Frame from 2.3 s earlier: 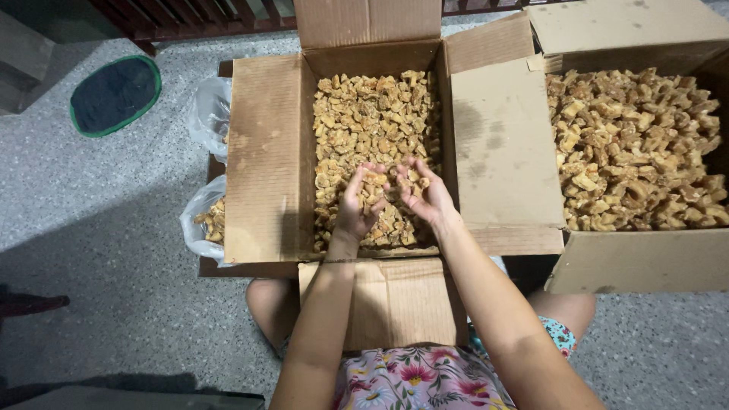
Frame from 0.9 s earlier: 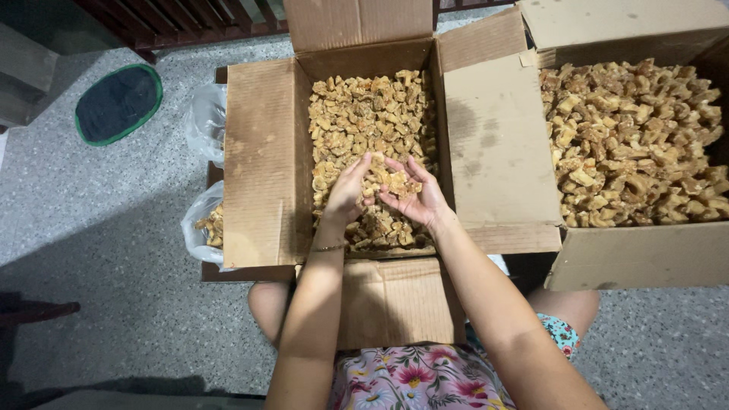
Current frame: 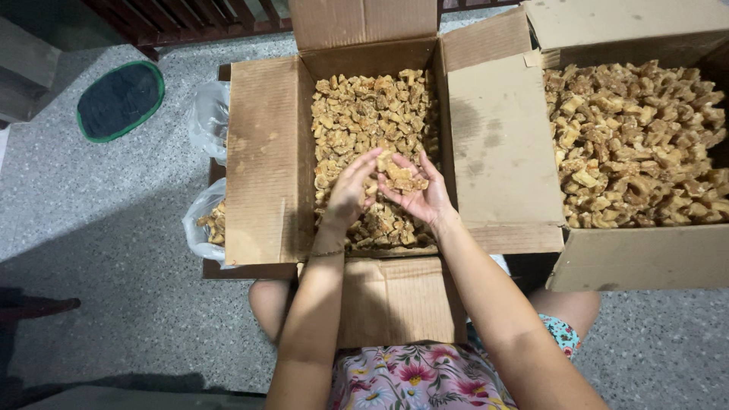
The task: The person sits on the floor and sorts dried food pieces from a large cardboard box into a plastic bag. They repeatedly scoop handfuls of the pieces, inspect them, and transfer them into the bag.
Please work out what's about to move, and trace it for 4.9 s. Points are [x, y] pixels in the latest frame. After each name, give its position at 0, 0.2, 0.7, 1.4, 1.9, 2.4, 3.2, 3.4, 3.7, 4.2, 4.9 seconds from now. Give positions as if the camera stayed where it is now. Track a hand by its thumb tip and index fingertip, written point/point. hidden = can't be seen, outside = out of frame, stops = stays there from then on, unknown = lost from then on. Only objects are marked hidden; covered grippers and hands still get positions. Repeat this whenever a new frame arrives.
handful of golden dried food pieces: [404, 179] [410, 182] [409, 182] [399, 185] [405, 180] [414, 177] [687, 79] hidden hidden hidden hidden
left hand: [373, 162]/[386, 152] [393, 165]/[399, 148] [345, 171]/[354, 159] [381, 155]/[394, 144] [366, 155]/[377, 145] [376, 180]/[374, 172] [380, 189]/[374, 176] [375, 184]/[369, 171] [389, 195]/[376, 163] [373, 220]/[378, 205] [380, 174]/[389, 164]
right hand: [425, 153]/[394, 157] [426, 150]/[396, 156] [422, 155]/[400, 158] [416, 159]/[386, 165] [418, 157]/[398, 157] [424, 155]/[412, 153] outside/[713, 79] [635, 92]/[629, 90] [440, 155]/[435, 156] [430, 167]/[425, 170] [417, 161]/[388, 161]

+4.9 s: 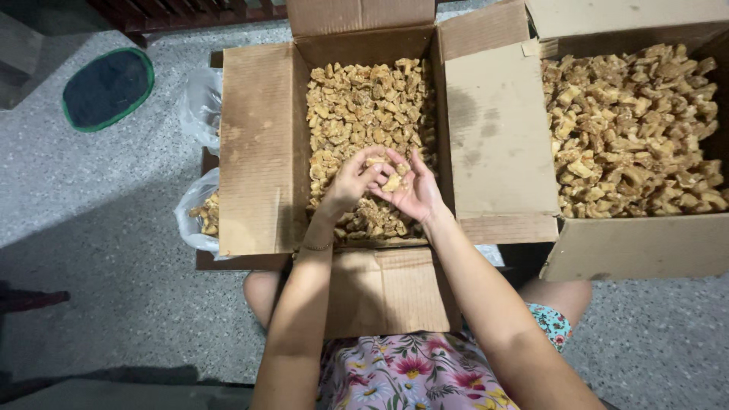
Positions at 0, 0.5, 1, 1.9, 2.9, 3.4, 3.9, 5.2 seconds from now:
handful of golden dried food pieces: [394, 179] [398, 183] [416, 173] [417, 170] [395, 176] [398, 170] [403, 164] hidden
left hand: [379, 163]/[388, 153] [378, 154]/[396, 155] [390, 216]/[388, 193] [369, 209]/[371, 197] [383, 155]/[395, 152] [360, 161]/[362, 146] [323, 138]/[325, 135] [342, 170]/[340, 161]
right hand: [417, 151]/[387, 150] [422, 148]/[387, 151] [438, 153]/[412, 150] [441, 149]/[414, 142] [417, 147]/[390, 153] [415, 143]/[390, 144] [409, 142]/[399, 140] [396, 162]/[395, 147]

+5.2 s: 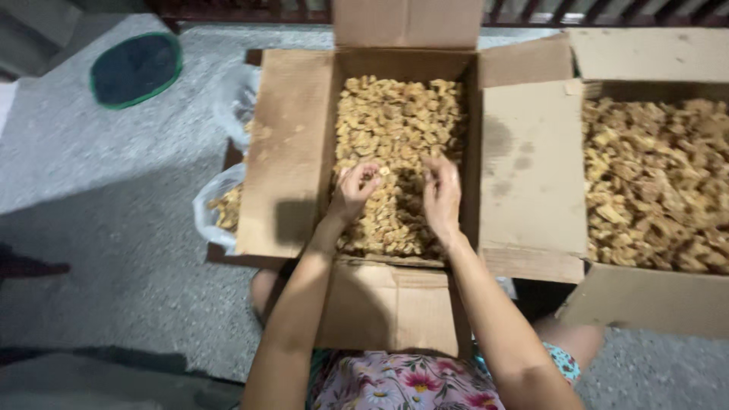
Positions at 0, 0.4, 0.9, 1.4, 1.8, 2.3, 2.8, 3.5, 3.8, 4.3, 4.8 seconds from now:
small golden dried food piece: [384, 172] [203, 206] hidden hidden hidden hidden hidden hidden hidden hidden hidden
curled dried food piece: hidden hidden hidden hidden hidden hidden hidden hidden [333, 192] [179, 219] hidden
left hand: [375, 180]/[373, 170] [210, 216]/[196, 207] [192, 207]/[181, 195] [381, 193]/[368, 162] [375, 199]/[371, 182] [360, 175]/[361, 160] [354, 179]/[369, 183] [359, 186]/[362, 180] [329, 201]/[322, 190] [182, 229]/[169, 232] [310, 184]/[304, 168]
right hand: [430, 179]/[431, 164] [430, 189]/[432, 182] [436, 189]/[437, 180] [442, 181]/[443, 176] [438, 180]/[438, 176] stops

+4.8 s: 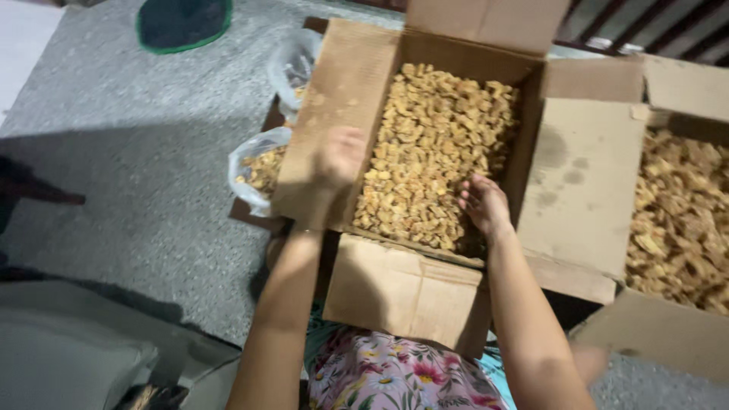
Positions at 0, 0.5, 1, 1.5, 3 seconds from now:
handful of golden dried food pieces: hidden hidden [444, 184] [473, 184] [479, 190]
left hand: [354, 157]/[350, 141] [418, 214]/[412, 183] [443, 195]/[448, 177] [461, 157]/[458, 164] [397, 203]/[401, 189]
right hand: [476, 180]/[475, 177] [475, 182]/[474, 179] [486, 172]/[471, 173] [510, 167]/[479, 154] [490, 170]/[479, 158]

